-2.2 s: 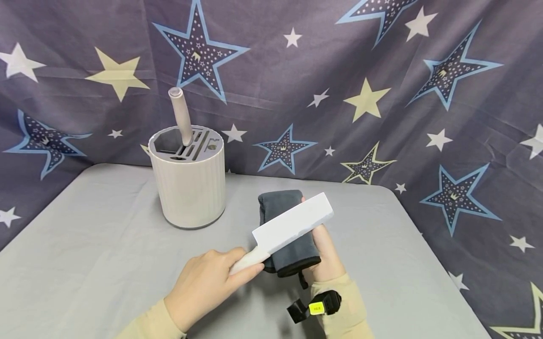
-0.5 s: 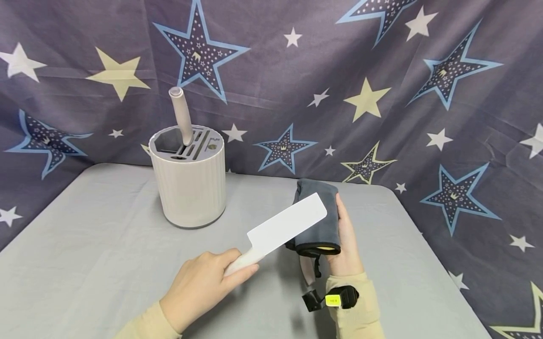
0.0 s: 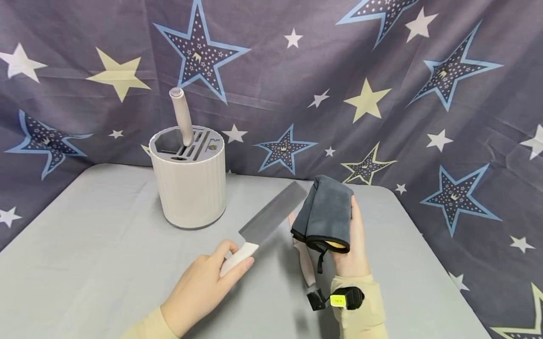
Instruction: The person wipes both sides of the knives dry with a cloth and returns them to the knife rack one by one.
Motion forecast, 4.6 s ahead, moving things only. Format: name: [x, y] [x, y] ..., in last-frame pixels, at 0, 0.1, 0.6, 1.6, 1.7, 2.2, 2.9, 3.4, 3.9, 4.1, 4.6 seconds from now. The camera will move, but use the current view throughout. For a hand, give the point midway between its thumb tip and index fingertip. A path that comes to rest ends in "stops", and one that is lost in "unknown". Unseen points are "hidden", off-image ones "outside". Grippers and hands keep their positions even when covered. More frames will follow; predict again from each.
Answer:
white-handled cleaver: [256, 232] [254, 229] [252, 216] [258, 198] [258, 198] [258, 189] [254, 190] [255, 192] [252, 189] [250, 189] [245, 187]
folded dark gray cloth: [325, 215] [324, 215] [320, 212] [286, 224] [282, 225] [274, 228] [269, 232] [268, 237] [267, 242] [266, 244] [261, 252]
left hand: [240, 259] [240, 257] [239, 245] [246, 228] [247, 226] [251, 218] [250, 218] [249, 219] [245, 218] [244, 217] [238, 215]
right hand: [335, 192] [336, 193] [326, 194] [283, 202] [278, 204] [269, 209] [261, 215] [261, 219] [259, 221] [257, 222] [251, 228]

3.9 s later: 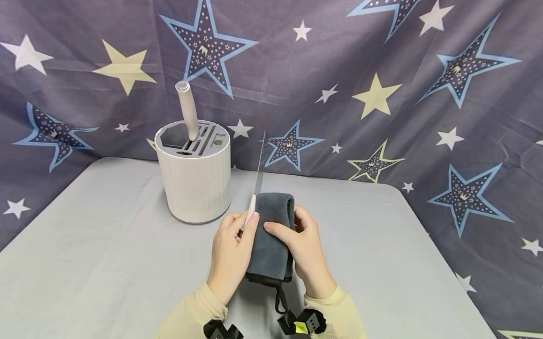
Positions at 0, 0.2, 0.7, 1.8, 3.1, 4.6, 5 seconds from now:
folded dark gray cloth: [271, 238] [270, 241] [266, 248] [275, 244] [289, 230] stops
left hand: [250, 214] [249, 213] [243, 211] [254, 216] [261, 223] [251, 212] [253, 213]
right hand: [264, 217] [262, 219] [256, 224] [266, 218] [285, 207] stops

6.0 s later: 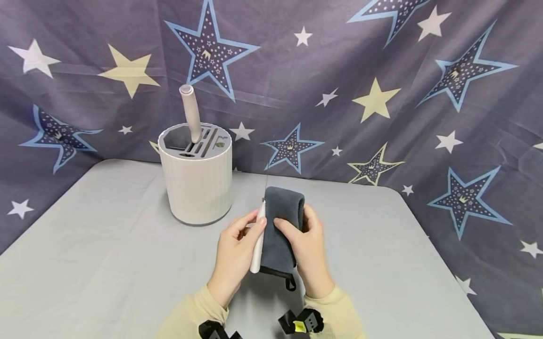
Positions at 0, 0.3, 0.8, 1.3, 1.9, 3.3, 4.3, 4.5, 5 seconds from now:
white-handled cleaver: [265, 193] [264, 193] [263, 193] [262, 194] [262, 193] [260, 190] [268, 193] [267, 193] [263, 180]
folded dark gray cloth: [281, 232] [279, 232] [278, 234] [277, 236] [274, 241] [276, 236] [282, 227] [280, 229] [271, 241]
left hand: [256, 215] [255, 215] [254, 215] [254, 216] [252, 214] [251, 207] [258, 212] [257, 211] [250, 202]
right hand: [274, 211] [271, 212] [270, 214] [270, 216] [268, 218] [270, 212] [276, 205] [274, 208] [264, 216]

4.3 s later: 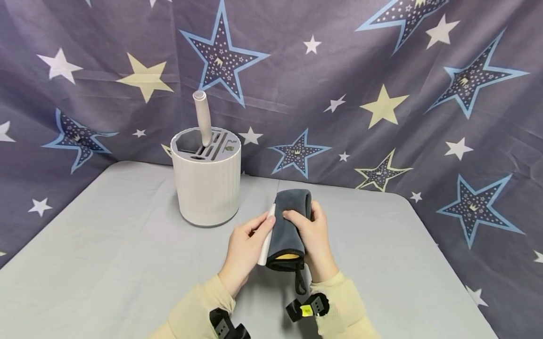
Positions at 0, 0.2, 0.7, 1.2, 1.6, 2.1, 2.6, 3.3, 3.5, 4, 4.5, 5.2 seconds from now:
white-handled cleaver: [276, 196] [275, 197] [271, 184] [270, 176] [263, 162] [237, 124] [225, 120] [212, 123] [211, 127] [205, 132] [202, 135] [215, 126]
folded dark gray cloth: [288, 230] [287, 232] [278, 244] [279, 244] [280, 245] [284, 242] [285, 243] [285, 242] [285, 242] [285, 242] [302, 232] [329, 222]
left hand: [265, 215] [264, 214] [258, 205] [251, 194] [235, 181] [206, 145] [178, 125] [177, 123] [176, 123] [173, 119] [188, 110] [215, 116]
right hand: [283, 209] [281, 211] [271, 219] [271, 219] [272, 219] [276, 217] [277, 218] [277, 218] [277, 218] [278, 218] [298, 208] [329, 199]

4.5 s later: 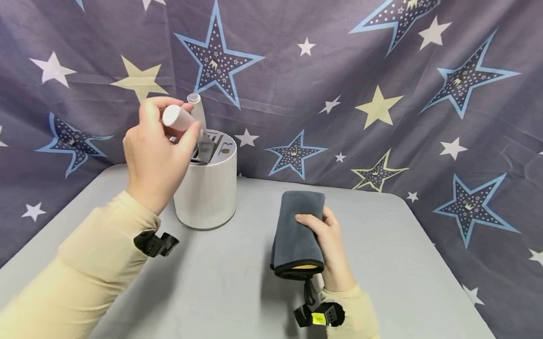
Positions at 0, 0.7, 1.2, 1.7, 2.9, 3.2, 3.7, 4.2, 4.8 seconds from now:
white-handled cleaver: [197, 137] [210, 128] [210, 126] [208, 129] [210, 142] stops
folded dark gray cloth: [299, 234] [326, 223] [336, 221] [340, 220] [351, 219] [351, 220] [344, 223] [334, 227] [324, 229]
small pink-bladed knife: hidden [311, 259] [311, 259] [311, 259] [311, 259] [311, 259] [313, 252] [310, 250] [293, 240]
left hand: [182, 113] [210, 119] [210, 121] [209, 123] [288, 201] [300, 234] [307, 262] [305, 268] [282, 252]
right hand: [294, 209] [325, 200] [337, 196] [341, 197] [350, 197] [347, 199] [339, 202] [327, 209] [316, 210]

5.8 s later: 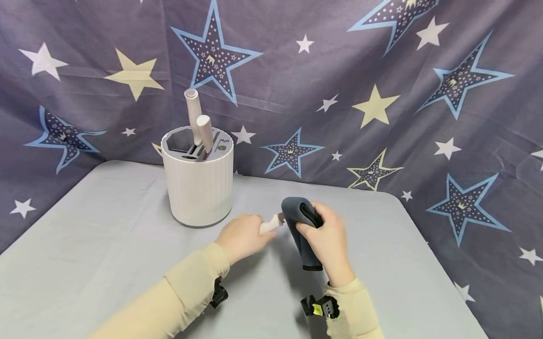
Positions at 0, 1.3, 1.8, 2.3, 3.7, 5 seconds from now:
folded dark gray cloth: [303, 231] [277, 235] [278, 236] [281, 236] [304, 222] [288, 227]
small pink-bladed knife: [275, 222] [257, 239] [258, 242] [260, 241] [264, 235] [263, 235]
left hand: [262, 233] [247, 247] stops
right hand: [294, 214] [269, 229] [269, 230] [275, 228] [296, 211] [282, 220]

